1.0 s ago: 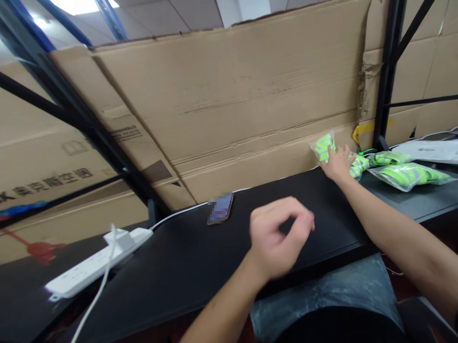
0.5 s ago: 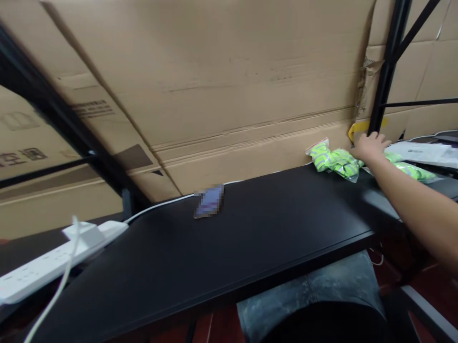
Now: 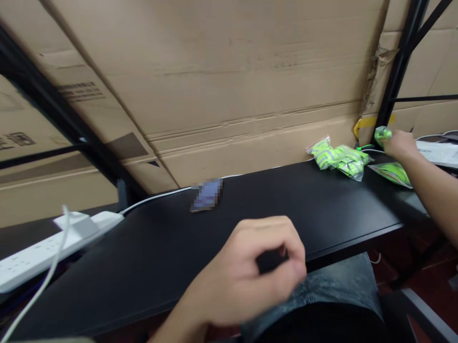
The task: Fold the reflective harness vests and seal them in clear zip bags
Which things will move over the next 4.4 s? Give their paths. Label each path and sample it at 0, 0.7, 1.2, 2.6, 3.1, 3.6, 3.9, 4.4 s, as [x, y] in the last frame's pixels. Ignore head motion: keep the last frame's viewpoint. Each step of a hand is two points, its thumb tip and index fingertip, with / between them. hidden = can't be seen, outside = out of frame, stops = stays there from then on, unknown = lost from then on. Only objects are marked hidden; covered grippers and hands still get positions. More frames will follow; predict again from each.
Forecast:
clear zip bag with neon reflective vest: [383, 135] [258, 187] [258, 211] [236, 212] [250, 193] [263, 188] [277, 187] [290, 207]
left hand: [296, 282]/[292, 291] [258, 174]/[252, 170] [267, 184]/[259, 176] [269, 184]/[269, 183] [274, 188]/[272, 186] [281, 193]/[279, 191] [281, 192]/[280, 194] [282, 191]/[281, 195]
right hand: [378, 140]/[386, 139] [282, 205]/[266, 184] [318, 167]/[319, 165] [291, 170]/[296, 172] [290, 183]/[288, 181] [288, 191]/[285, 192] stops

